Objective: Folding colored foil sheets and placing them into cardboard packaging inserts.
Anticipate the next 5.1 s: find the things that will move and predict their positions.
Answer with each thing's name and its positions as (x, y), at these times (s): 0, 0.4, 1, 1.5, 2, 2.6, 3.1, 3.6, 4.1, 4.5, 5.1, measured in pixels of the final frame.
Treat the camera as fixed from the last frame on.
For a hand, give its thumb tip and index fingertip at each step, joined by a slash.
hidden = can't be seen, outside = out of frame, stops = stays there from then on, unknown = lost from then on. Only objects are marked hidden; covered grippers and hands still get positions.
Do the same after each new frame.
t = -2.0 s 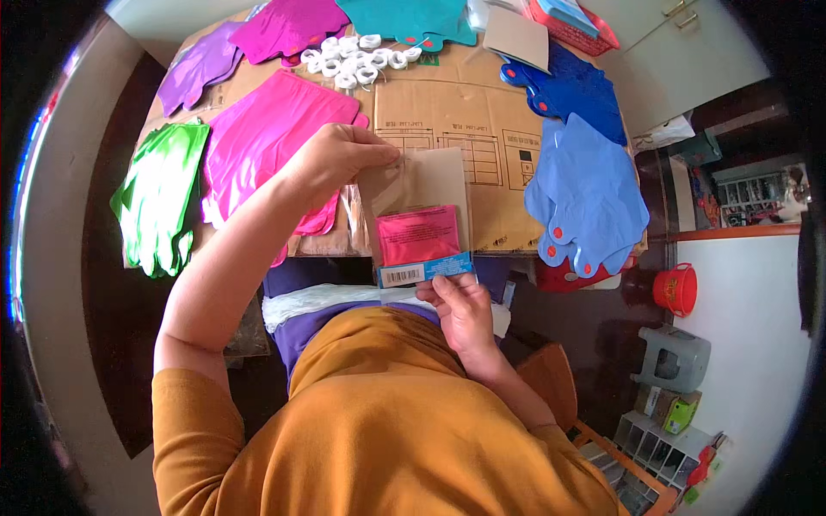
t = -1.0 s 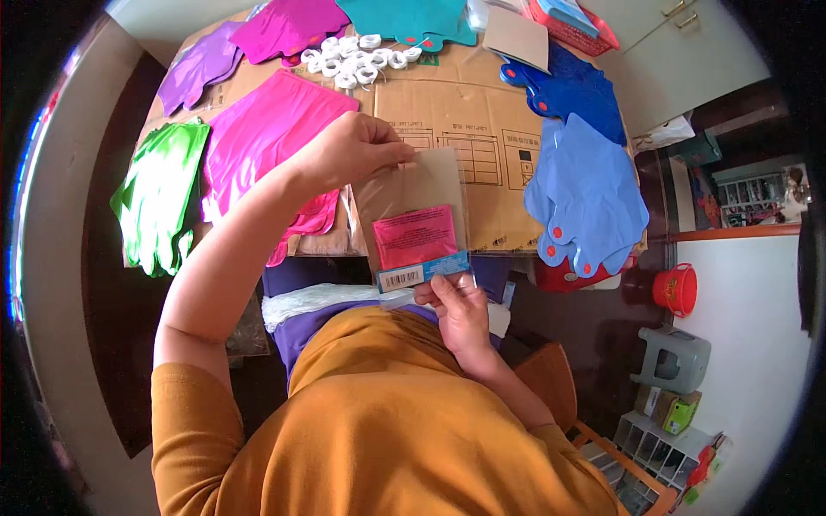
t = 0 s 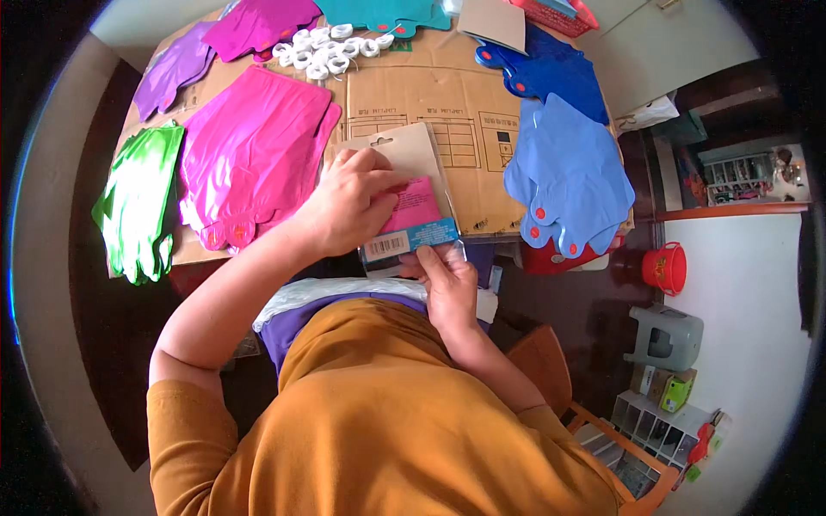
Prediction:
clear packet with cardboard insert and folded pink foil: (405, 196) (406, 189) (408, 181) (405, 173) (395, 160) (390, 166) (391, 166) (391, 166) (393, 164) (398, 171) (396, 171)
thin translucent straw: hidden hidden hidden hidden hidden (490, 206) (442, 246) (437, 173) stops
left hand: (389, 199)/(398, 177) (401, 248)/(415, 201) (401, 241)/(411, 185) (399, 235)/(409, 191) (403, 220)/(407, 186) (391, 228)/(398, 210) (395, 213)/(397, 203) (398, 219)/(398, 210) (398, 224)/(401, 212) (385, 222)/(410, 212) (373, 225)/(408, 214)
right hand: (422, 245)/(416, 249) (423, 240)/(418, 254) (422, 246)/(414, 257) (431, 240)/(423, 257) (450, 43)/(455, 47) (511, 214)/(507, 206) (473, 272)/(474, 262) (444, 225)/(454, 209) (454, 213)/(478, 205) (461, 240)/(465, 231) (462, 236)/(469, 231)

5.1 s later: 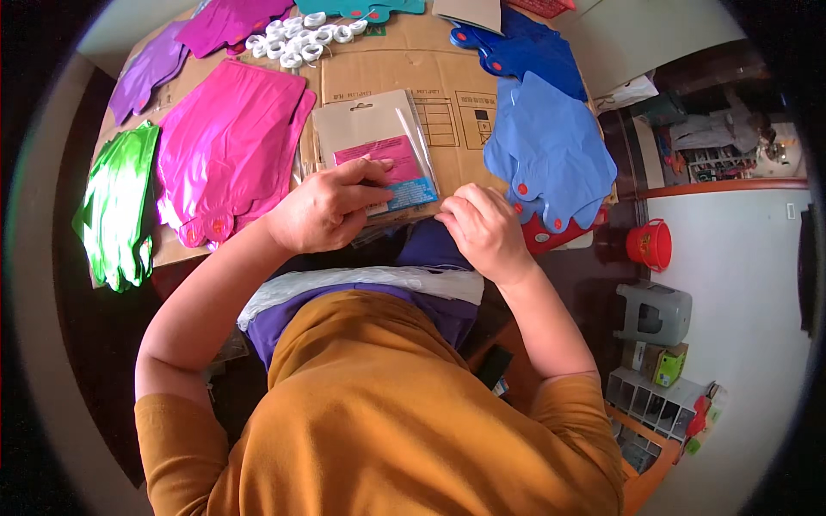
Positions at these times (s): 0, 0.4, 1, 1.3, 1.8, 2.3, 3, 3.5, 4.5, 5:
clear packet with cardboard insert and folded pink foil: (374, 154) (374, 153) (379, 158) (379, 159) (380, 160) (380, 161) (373, 163) (368, 160) (661, 210) hidden
thin adhesive backing strip: hidden hidden hidden (413, 232) (413, 227) (381, 338) hidden hidden hidden hidden
left hand: (353, 209)/(388, 196) (353, 209)/(387, 196) (356, 216)/(391, 201) (356, 216)/(391, 203) (356, 211)/(392, 202) (357, 212)/(391, 201) (350, 254)/(359, 216) (346, 221)/(367, 188) (270, 228)/(270, 213) (212, 246)/(214, 216)
right hand: (444, 216)/(451, 210) (445, 219)/(453, 208) (450, 221)/(454, 225) (445, 246)/(447, 246) (444, 232)/(454, 222) (429, 376)/(438, 364) (439, 232)/(433, 214) (422, 197)/(445, 194) (640, 224)/(637, 221) (656, 187)/(653, 177)

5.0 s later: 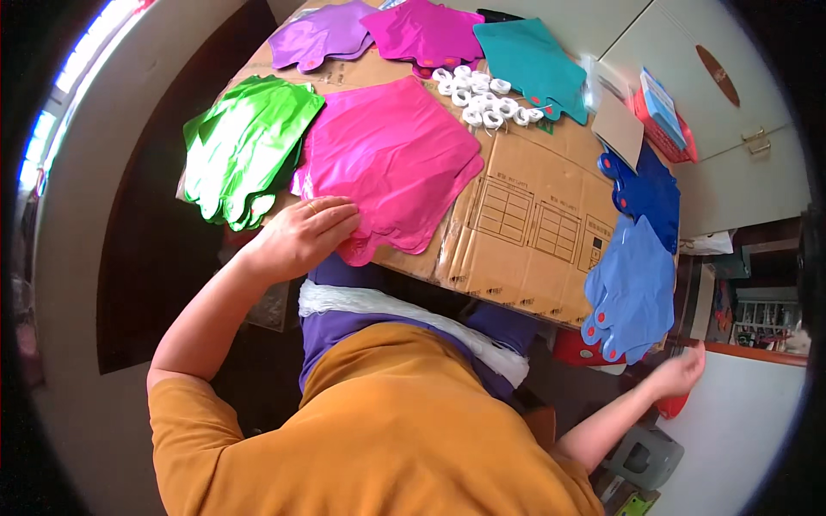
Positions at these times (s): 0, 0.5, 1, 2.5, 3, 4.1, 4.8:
pink star foil balloon: (387, 157) (396, 141) (395, 145) (532, 218) stops
green star foil balloon: (249, 139) (249, 139) (249, 139) (254, 125) (257, 100) (329, 22) (331, 21)
lavender star foil balloon: (323, 34) (323, 34) (323, 34) (323, 34) (323, 34) (323, 34) (322, 65)
left hand: (340, 239)/(357, 217) (355, 207)/(354, 196) (356, 228)/(371, 213) (247, 189)/(247, 179) (259, 119)/(257, 119) (311, 68)/(312, 66) (323, 58)/(310, 56)
right hand: (699, 351)/(700, 342) (382, 209)/(377, 198) (387, 191)/(402, 194) (327, 162)/(323, 147) (311, 120)/(320, 110) (327, 50)/(320, 49) (332, 54)/(329, 52)

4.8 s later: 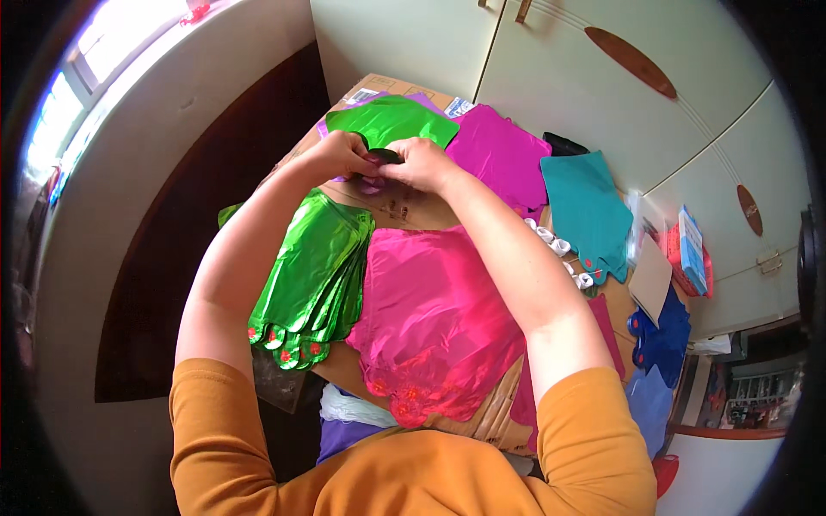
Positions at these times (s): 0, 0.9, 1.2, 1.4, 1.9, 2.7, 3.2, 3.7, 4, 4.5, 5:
green star foil balloon: (391, 121) (477, 118) (507, 119) (509, 146) (517, 148) (589, 166) (630, 180) (601, 197) (601, 194) (594, 184) hidden
lavender star foil balloon: (374, 174) (585, 40) (570, 121) (556, 139) (570, 149) (639, 198) (670, 227) (659, 243) (659, 242) (650, 234) hidden
magenta star foil balloon: (501, 155) (501, 155) (501, 155) (501, 155) (510, 187) (574, 93) (593, 159) (605, 234) (607, 233) (612, 217) (690, 225)
teal star foil balloon: (586, 210) (586, 210) (586, 210) (586, 210) (586, 210) (586, 210) (586, 210) (586, 210) (590, 245) (598, 232) (702, 181)
left hand: (379, 171)/(364, 164) (375, 174)/(379, 157) (468, 215)/(485, 200) (484, 213)/(493, 206) (497, 191)/(489, 190) (484, 194)/(483, 179) (574, 255)/(587, 252) (581, 248)/(573, 238) (582, 240)/(578, 234) (580, 242)/(588, 230) (583, 253)/(591, 234)
right hand: (388, 167)/(384, 161) (641, 16)/(639, 32) (510, 163)/(507, 155) (514, 181)/(510, 176) (519, 191)/(517, 185) (633, 82)/(625, 87) (619, 216)/(617, 208) (600, 239)/(596, 228) (598, 239)/(596, 222) (597, 226)/(597, 219) (750, 204)/(747, 205)

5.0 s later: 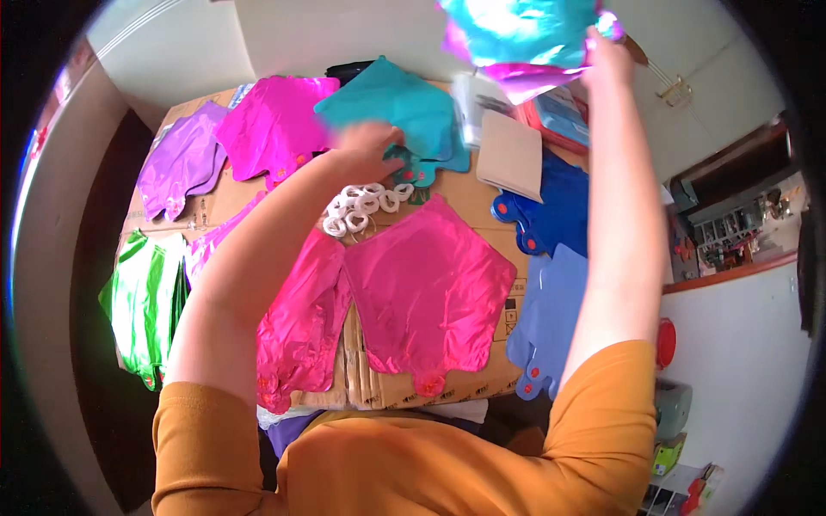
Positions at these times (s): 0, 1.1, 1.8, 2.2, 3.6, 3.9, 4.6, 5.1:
green star foil balloon: hidden (553, 169) (546, 165) (552, 158) (569, 300) (570, 299) (597, 267) (545, 273)
lavender star foil balloon: hidden (588, 222) (589, 213) (583, 188) (613, 337) (613, 339) hidden hidden
magenta star foil balloon: (523, 77) (531, 165) hidden hidden hidden hidden hidden hidden
teal star foil balloon: (520, 28) (547, 188) (551, 177) (553, 171) hidden hidden hidden (699, 328)
dark blue star foil balloon: (555, 206) (523, 218) (532, 202) (536, 202) (546, 333) (553, 335) (592, 272) (776, 265)
light blue star foil balloon: (549, 316) (549, 316) (549, 316) (549, 316) (549, 316) (545, 361) (578, 316) (722, 266)
left hand: (396, 164)/(398, 141) (501, 214)/(502, 210) (518, 203)/(519, 186) (510, 211)/(517, 204) (511, 359)/(527, 353) (532, 359)/(532, 344) (529, 349)/(542, 334) (532, 350)/(547, 319)
right hand: (592, 24)/(590, 29) (544, 195)/(544, 197) (529, 210)/(536, 188) (554, 196)/(554, 199) (567, 353)/(568, 348) (562, 355)/(566, 348) (608, 329)/(606, 325) (768, 278)/(767, 281)

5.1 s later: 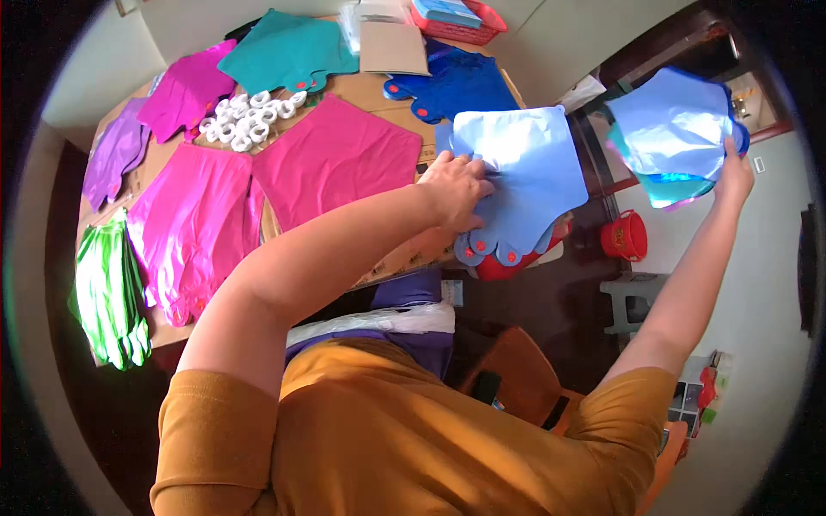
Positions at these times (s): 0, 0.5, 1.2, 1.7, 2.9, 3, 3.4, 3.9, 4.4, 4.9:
green star foil balloon: (456, 126) (330, 136) (305, 194) (302, 243) (341, 241) (338, 239) (344, 238) (332, 250) (351, 236) (348, 236)
lavender star foil balloon: hidden hidden (396, 166) (391, 203) (434, 204) (428, 202) (440, 212) (422, 253) hidden hidden
magenta star foil balloon: hidden hidden hidden (350, 332) (401, 318) (392, 319) (398, 319) (398, 312) hidden hidden
teal star foil balloon: (665, 190) hidden hidden (329, 145) hidden hidden hidden hidden hidden hidden
dark blue star foil balloon: (736, 126) (653, 138) (339, 239) (290, 314) hidden hidden hidden hidden hidden hidden
light blue star foil balloon: (674, 126) hidden hidden (289, 157) (251, 236) (249, 234) (256, 234) (263, 234) (270, 235) hidden
left hand: (477, 223)/(486, 190) (447, 299)/(456, 276) (330, 295)/(382, 287) (328, 315)/(364, 288) (373, 321)/(385, 316) (365, 319)/(382, 314) (380, 320)/(386, 323) (390, 326)/(402, 326) (381, 312)/(386, 322) (374, 311)/(390, 314)
right hand: (728, 132)/(730, 140) (389, 192)/(365, 185) (362, 253)/(361, 240) (372, 349)/(355, 301) (409, 264)/(403, 227) (404, 273)/(390, 234) (403, 158)/(402, 151) (307, 153)/(328, 137) (319, 124)/(331, 131) (346, 151)/(350, 149)

